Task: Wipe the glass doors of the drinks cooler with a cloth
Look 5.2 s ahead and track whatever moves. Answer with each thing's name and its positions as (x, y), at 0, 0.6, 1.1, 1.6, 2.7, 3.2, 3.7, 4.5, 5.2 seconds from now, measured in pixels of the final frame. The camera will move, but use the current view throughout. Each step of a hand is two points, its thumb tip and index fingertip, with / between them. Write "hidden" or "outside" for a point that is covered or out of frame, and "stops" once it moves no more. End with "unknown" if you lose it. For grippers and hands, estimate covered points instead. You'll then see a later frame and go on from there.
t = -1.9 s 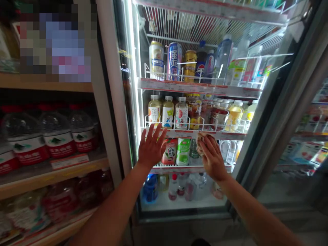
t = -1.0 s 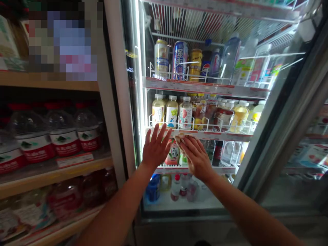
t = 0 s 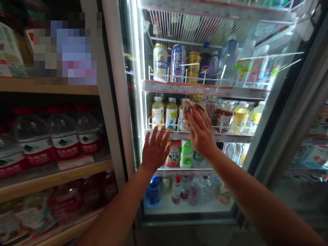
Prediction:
crumpled beige-brown cloth: (194, 112) (215, 108) (240, 114) (243, 132) (184, 153) (182, 114) (175, 107) (211, 113) (242, 127)
right hand: (193, 124)/(189, 109) (211, 123)/(212, 107) (232, 125)/(240, 110) (233, 142)/(241, 130) (193, 164)/(180, 157) (183, 128)/(177, 115) (181, 120)/(172, 105) (210, 128)/(208, 116) (235, 136)/(241, 124)

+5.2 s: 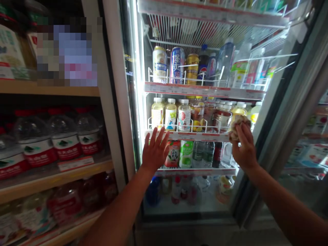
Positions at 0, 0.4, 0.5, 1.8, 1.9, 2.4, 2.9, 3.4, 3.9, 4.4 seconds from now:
crumpled beige-brown cloth: (239, 126) (247, 129) (248, 123) (180, 161) (178, 165) (200, 147) (237, 144) (245, 119) (211, 117) (193, 117)
right hand: (232, 136)/(238, 124) (237, 136)/(247, 125) (239, 130)/(247, 119) (184, 173)/(172, 165) (184, 175)/(173, 169) (203, 160)/(195, 152) (228, 152)/(235, 141) (236, 127)/(244, 114) (210, 127)/(210, 113) (193, 132)/(188, 120)

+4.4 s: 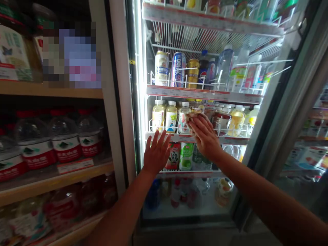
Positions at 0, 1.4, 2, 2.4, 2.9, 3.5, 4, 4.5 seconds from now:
crumpled beige-brown cloth: (195, 120) (178, 119) (177, 129) (180, 135) (185, 126) (204, 106) (215, 104) (215, 110)
left hand: (170, 148)/(171, 135) (177, 131)/(185, 117) (174, 139)/(187, 132) (179, 147)/(188, 137) (186, 136)/(198, 126) (205, 123)/(218, 114) (214, 117)/(229, 109) (212, 121)/(226, 115)
right hand: (195, 135)/(191, 122) (217, 149)/(218, 139) (217, 148)/(218, 139) (218, 148)/(224, 137) stops

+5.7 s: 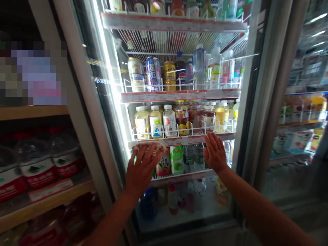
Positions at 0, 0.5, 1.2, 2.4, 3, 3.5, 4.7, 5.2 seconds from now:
crumpled beige-brown cloth: (150, 150) (156, 164) (172, 161) (178, 154) (180, 152) (171, 154) (201, 140) (217, 130)
left hand: (152, 163)/(162, 153) (157, 180)/(168, 169) (172, 174)/(184, 165) (181, 167)/(192, 158) (181, 163)/(191, 152) (160, 160)/(156, 145) unknown
right hand: (205, 148)/(206, 137) (205, 148)/(206, 137) (205, 148)/(206, 137) (206, 148)/(206, 137) (202, 149)/(203, 137) (180, 160)/(177, 148) (198, 148)/(197, 139) (212, 139)/(215, 129)

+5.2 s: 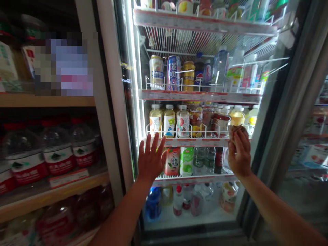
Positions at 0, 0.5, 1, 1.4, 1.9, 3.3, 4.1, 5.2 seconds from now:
crumpled beige-brown cloth: (237, 134) (225, 126) (200, 130) (184, 132) (176, 127) (180, 130) (171, 150) (178, 141)
right hand: (229, 143)/(236, 132) (220, 139)/(224, 127) (196, 143)/(194, 133) (185, 145)/(179, 135) (178, 140)/(170, 128) (184, 142)/(175, 130) (204, 154)/(198, 144) (218, 150)/(216, 139)

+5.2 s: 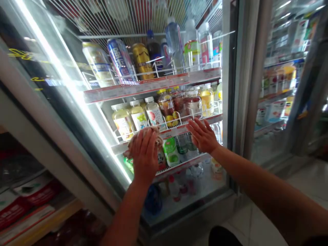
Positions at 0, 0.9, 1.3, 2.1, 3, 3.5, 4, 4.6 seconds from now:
crumpled beige-brown cloth: (145, 141) (145, 145) (146, 125) (140, 129) (161, 121) (171, 124) (182, 110) (173, 122)
left hand: (157, 147)/(156, 135) (150, 155)/(131, 143) (146, 156)/(135, 144) stops
right hand: (193, 135)/(187, 126) (152, 154)/(140, 150) (150, 132)/(148, 125) (154, 135)/(134, 132) (173, 132)/(159, 128) (181, 130)/(169, 124) (190, 121)/(180, 113) (180, 128)/(169, 121)

